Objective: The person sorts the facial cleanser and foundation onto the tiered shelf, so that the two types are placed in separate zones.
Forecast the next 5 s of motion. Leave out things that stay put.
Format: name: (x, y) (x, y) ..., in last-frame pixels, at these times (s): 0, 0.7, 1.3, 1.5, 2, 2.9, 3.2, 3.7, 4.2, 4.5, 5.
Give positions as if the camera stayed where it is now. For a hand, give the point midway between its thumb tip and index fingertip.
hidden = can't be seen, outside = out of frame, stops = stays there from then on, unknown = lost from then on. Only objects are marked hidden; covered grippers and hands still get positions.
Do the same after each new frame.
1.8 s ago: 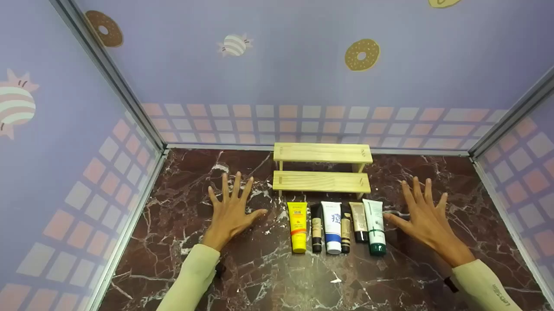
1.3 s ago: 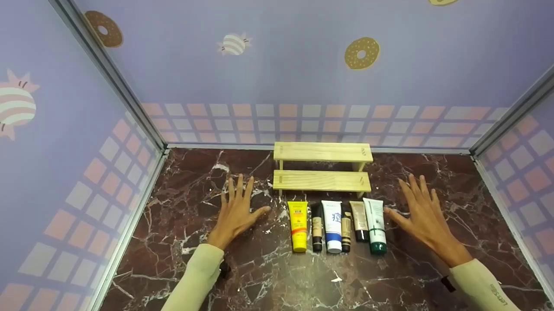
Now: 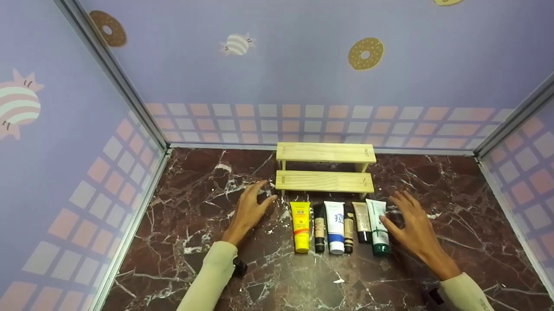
white tube with dark green cap: (378, 226) (378, 226) (378, 226) (378, 226) (378, 226) (376, 226) (377, 226) (383, 221) (383, 215) (383, 211) (378, 205)
left hand: (268, 184) (278, 180) stops
right hand: (382, 204) (377, 211) (377, 212) (377, 212) (376, 215) (373, 219) (374, 219) (381, 214) (382, 207) (382, 204) (376, 198)

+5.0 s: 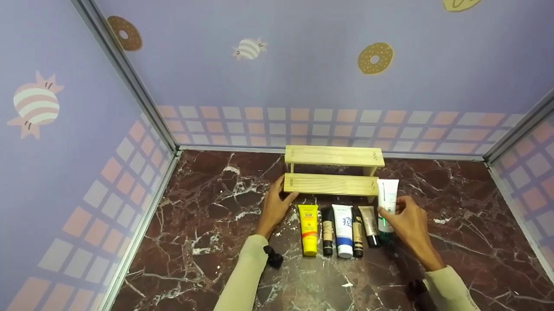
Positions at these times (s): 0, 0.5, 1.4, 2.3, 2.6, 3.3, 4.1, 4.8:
white tube with dark green cap: (387, 209) (383, 203) (368, 189) (354, 179) (349, 176) (341, 165) (324, 149) (318, 140)
right hand: (384, 202) (380, 196) (366, 184) (351, 175) (346, 173) (338, 162) (321, 145) (314, 138)

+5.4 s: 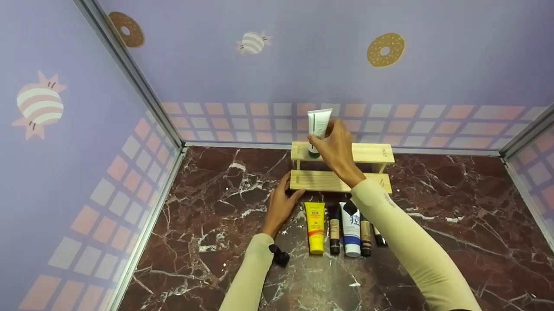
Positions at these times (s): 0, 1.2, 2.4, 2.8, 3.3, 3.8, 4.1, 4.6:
right hand: (313, 128) (315, 132) (343, 164) (345, 178) (337, 196) (342, 204) stops

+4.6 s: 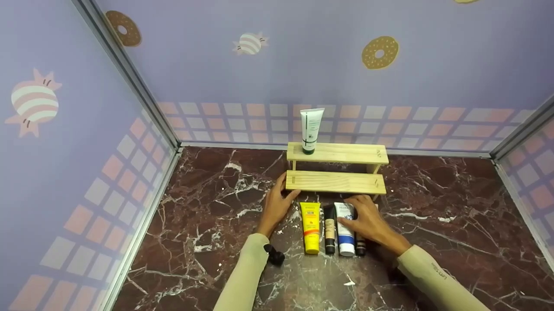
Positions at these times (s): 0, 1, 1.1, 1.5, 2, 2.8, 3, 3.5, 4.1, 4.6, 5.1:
white and blue cleanser tube: (345, 229) (350, 233) (352, 233) (352, 232) (353, 231) (359, 228) (359, 228) (360, 228) (357, 217) (359, 206) (361, 196)
right hand: (337, 207) (333, 210) (333, 210) (335, 209) (338, 206) (349, 205) (349, 205) (349, 206) (356, 195) (361, 186) (364, 177)

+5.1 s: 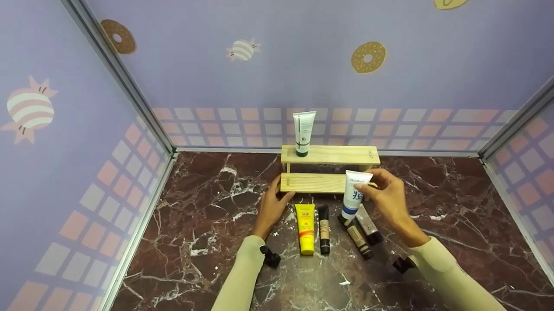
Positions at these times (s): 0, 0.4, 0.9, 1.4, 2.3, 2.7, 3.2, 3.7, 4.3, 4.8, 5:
white and blue cleanser tube: (353, 195) (353, 188) (352, 181) (354, 166) (355, 152) (352, 146) (345, 141) (339, 137) stops
right hand: (356, 177) (354, 171) (353, 164) (355, 150) (357, 135) (353, 130) (346, 124) (341, 120) stops

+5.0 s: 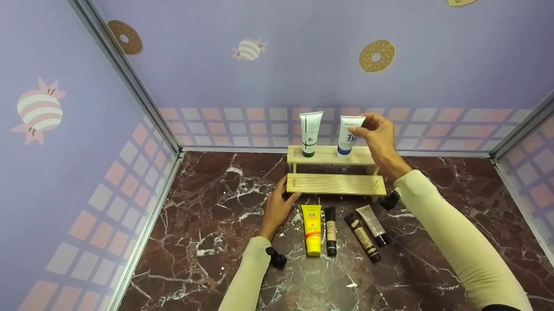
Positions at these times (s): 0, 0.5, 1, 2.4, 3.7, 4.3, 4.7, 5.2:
right hand: (348, 121) (356, 129) (362, 145) (339, 184) (321, 207) (317, 210) (314, 210) (312, 213)

